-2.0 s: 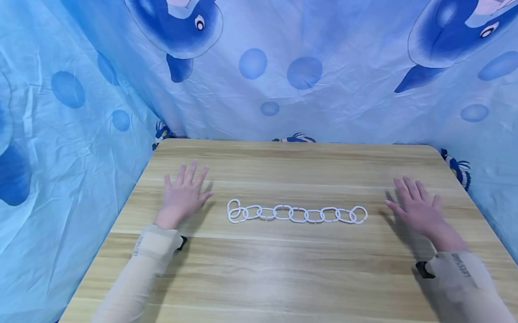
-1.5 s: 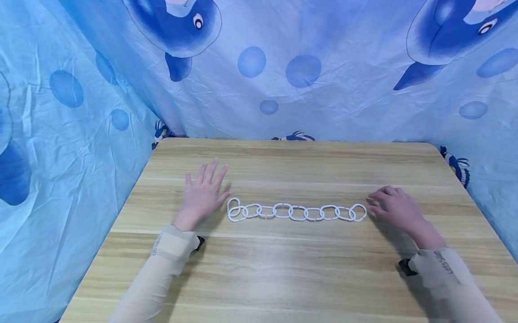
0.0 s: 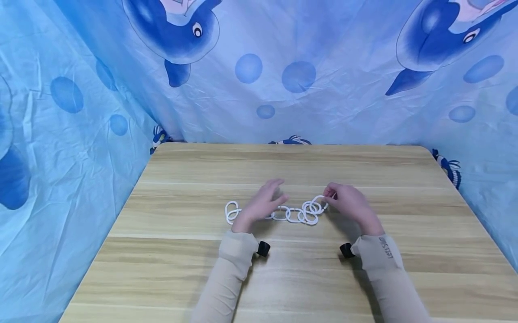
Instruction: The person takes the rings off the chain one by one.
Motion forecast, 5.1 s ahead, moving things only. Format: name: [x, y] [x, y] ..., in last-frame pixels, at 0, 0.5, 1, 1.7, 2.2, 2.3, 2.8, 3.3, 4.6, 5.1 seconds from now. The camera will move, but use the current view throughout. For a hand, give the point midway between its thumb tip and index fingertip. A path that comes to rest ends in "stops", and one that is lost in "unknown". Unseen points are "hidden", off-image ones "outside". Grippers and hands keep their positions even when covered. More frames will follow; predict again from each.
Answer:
white plastic ring chain: [282, 214] [279, 215] [274, 215] [269, 218] [268, 219] [268, 219] [265, 215] [264, 209] stops
white plastic ring: [320, 205] [302, 200] [290, 200] [290, 201] [299, 201] [301, 199] stops
white plastic ring: [312, 208] [312, 208] [301, 211] [287, 215] [290, 212] [291, 211] [293, 205] [290, 195] [291, 197] [294, 201]
left hand: [282, 188] [293, 197] [298, 203] [295, 213] [294, 217] [294, 218] [289, 208] [282, 195] stops
right hand: [321, 200] [305, 196] [295, 197] [294, 201] [303, 199] [304, 197] [307, 194] [307, 196] [304, 198] [303, 198]

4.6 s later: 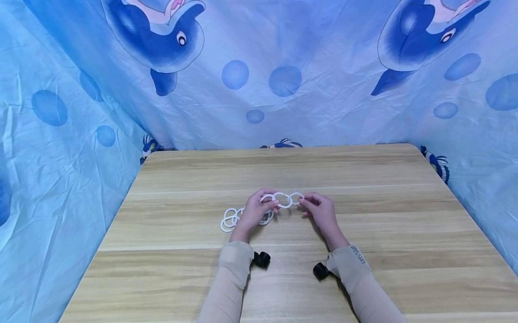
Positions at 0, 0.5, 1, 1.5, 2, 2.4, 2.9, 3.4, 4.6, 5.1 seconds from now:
white plastic ring: [282, 200] [285, 204] [288, 207] stops

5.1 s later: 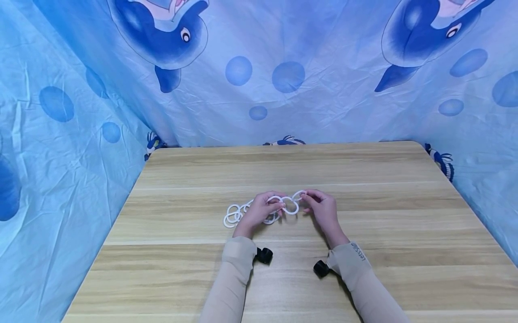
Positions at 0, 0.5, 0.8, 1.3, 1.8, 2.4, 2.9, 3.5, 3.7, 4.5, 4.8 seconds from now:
white plastic ring: [299, 196] [300, 193] [301, 191] [303, 187] [307, 186] [311, 184] stops
right hand: [298, 194] [300, 193] [301, 192] [304, 191] [308, 190] [312, 188] stops

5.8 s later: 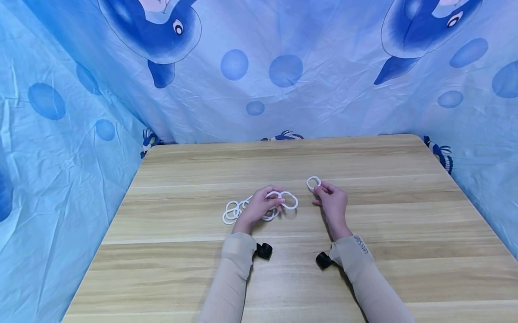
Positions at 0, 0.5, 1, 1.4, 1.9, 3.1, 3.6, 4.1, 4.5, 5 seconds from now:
white plastic ring: [288, 200] [288, 200] [288, 200] [289, 200] [288, 200] [288, 197] [286, 193] [289, 190] stops
right hand: [313, 185] [314, 187] [316, 188] [317, 187] [313, 182] [296, 190] [291, 196] [291, 194] stops

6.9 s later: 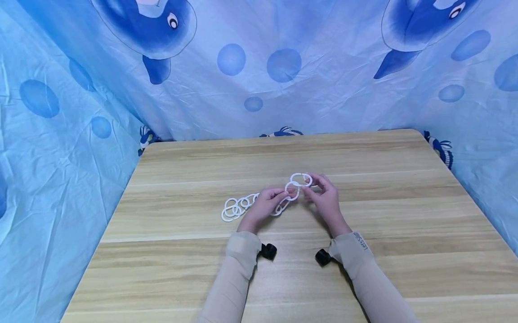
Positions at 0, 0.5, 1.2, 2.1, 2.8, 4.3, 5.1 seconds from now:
white plastic ring: [301, 179] [301, 179] [302, 181] [296, 185] [294, 188] stops
left hand: [288, 194] [288, 197] [285, 194] [279, 188] stops
right hand: [300, 181] [300, 181] [301, 181] [295, 186] [293, 189] [295, 189] [291, 193]

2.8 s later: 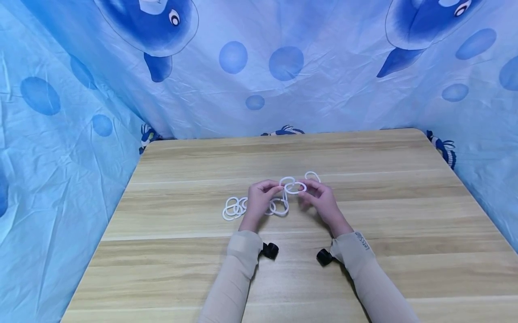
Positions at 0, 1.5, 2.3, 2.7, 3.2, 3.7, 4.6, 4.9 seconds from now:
white plastic ring: [295, 188] [296, 188] [294, 191] [295, 191] [295, 189] [297, 186] [314, 177] [321, 176]
left hand: [279, 187] [276, 185] [277, 186] [276, 185] [275, 184] [272, 182] stops
right hand: [295, 189] [297, 189] [293, 192] [293, 192] [295, 190] [297, 187] [313, 178] [320, 177]

